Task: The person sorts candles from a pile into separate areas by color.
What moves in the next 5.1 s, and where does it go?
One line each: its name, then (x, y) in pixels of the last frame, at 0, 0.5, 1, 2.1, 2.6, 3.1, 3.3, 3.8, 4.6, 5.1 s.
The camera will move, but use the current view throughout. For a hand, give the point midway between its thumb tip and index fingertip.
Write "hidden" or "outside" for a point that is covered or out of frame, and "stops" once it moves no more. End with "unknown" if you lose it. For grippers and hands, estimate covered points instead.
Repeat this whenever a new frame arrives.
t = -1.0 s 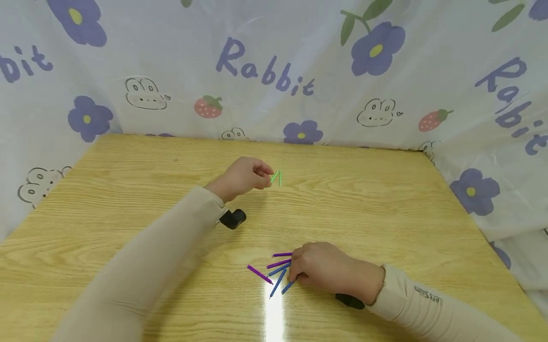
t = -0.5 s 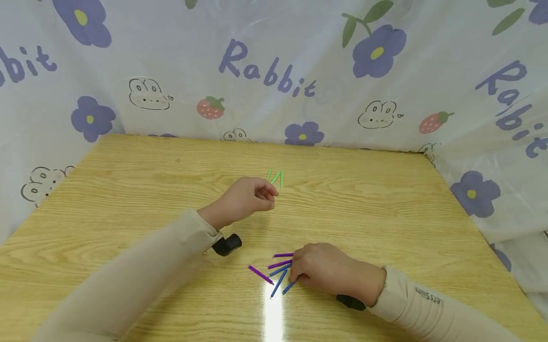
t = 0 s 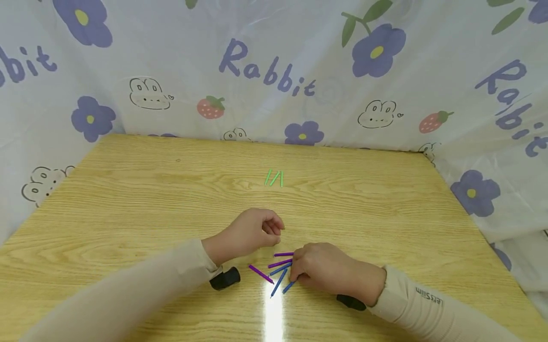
blue candle: (289, 286) (289, 286) (289, 286) (291, 285) (292, 287) (295, 286) (299, 278) (304, 244) (289, 213) (274, 201)
left hand: (272, 235) (269, 258) (268, 268) (269, 271) stops
right hand: (288, 276) (289, 276) (289, 277) (289, 277) (292, 278) (296, 275) (298, 271) (301, 243) (286, 215) (271, 201)

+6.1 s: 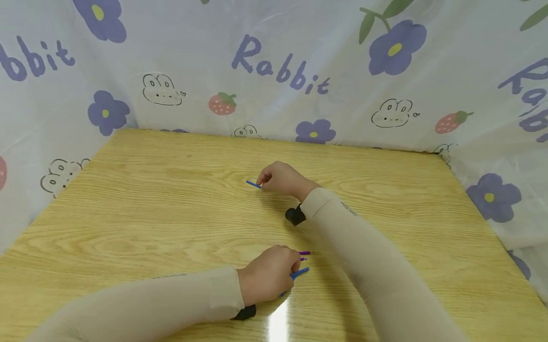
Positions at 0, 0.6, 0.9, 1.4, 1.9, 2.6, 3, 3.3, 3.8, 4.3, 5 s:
blue candle: (254, 184) (243, 184) (243, 187) (240, 189) stops
blue candle: (300, 273) (299, 273) (298, 273) (299, 272) (298, 272) (297, 272) (297, 273) (297, 271) (297, 270) (297, 265) (289, 254)
left hand: (282, 276) (282, 276) (281, 276) (280, 275) (281, 275) (280, 276) (280, 276) (280, 276) (280, 274) (280, 270) (272, 258)
right hand: (254, 188) (243, 186) (242, 187) (239, 189) (238, 191) (238, 188) (242, 182) (252, 186) (274, 203) (289, 219) (295, 246)

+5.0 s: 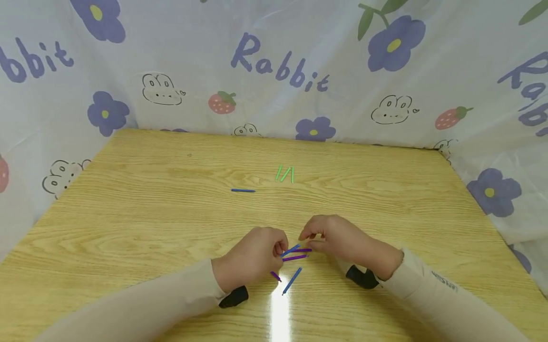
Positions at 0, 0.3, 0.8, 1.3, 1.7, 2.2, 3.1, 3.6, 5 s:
blue candle: (290, 251) (281, 234) (269, 221) (261, 211) (253, 205) (247, 197) stops
left hand: (274, 256) (264, 239) (255, 227) (247, 218) (240, 211) (234, 202) (232, 195) stops
right hand: (296, 243) (295, 254) (292, 265) (290, 271) (289, 273) (286, 277) stops

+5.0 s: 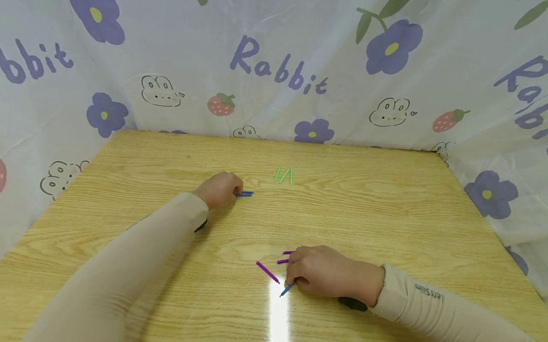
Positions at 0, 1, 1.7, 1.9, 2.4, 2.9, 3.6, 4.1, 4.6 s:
blue candle: (288, 288) (288, 287) (288, 287) (288, 287) (288, 287) (288, 288) (289, 287) (291, 287) (292, 276)
left hand: (230, 195) (230, 193) (236, 184) (238, 188) (245, 207) (253, 234) (256, 259) (255, 264) (255, 266)

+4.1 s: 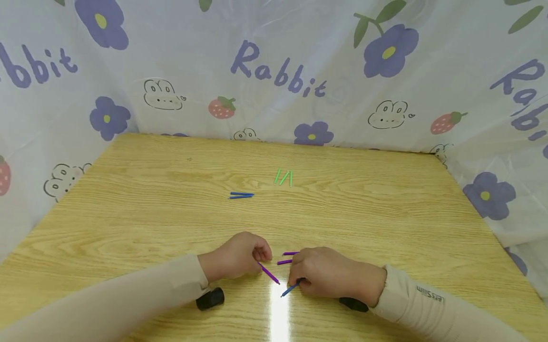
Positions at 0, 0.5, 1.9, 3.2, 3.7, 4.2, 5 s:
blue candle: (291, 288) (292, 277) (265, 206) (242, 200) stops
right hand: (290, 281) (290, 271) (265, 206) (242, 200) stops

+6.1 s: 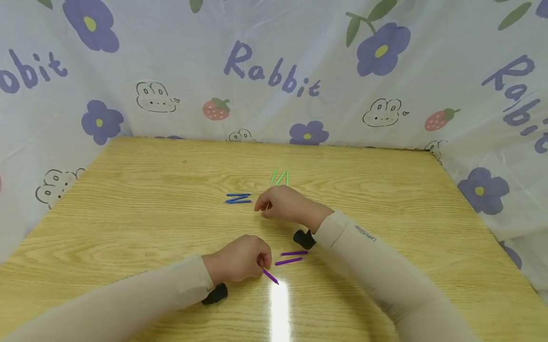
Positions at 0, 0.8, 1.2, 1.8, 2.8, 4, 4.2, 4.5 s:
purple candle: (294, 254) (294, 254) (294, 254) (294, 254) (293, 248) (306, 213) (310, 208) (312, 204)
right hand: (253, 212) (273, 236) (282, 245) (289, 253) (292, 249) (306, 215) (307, 211) (310, 207)

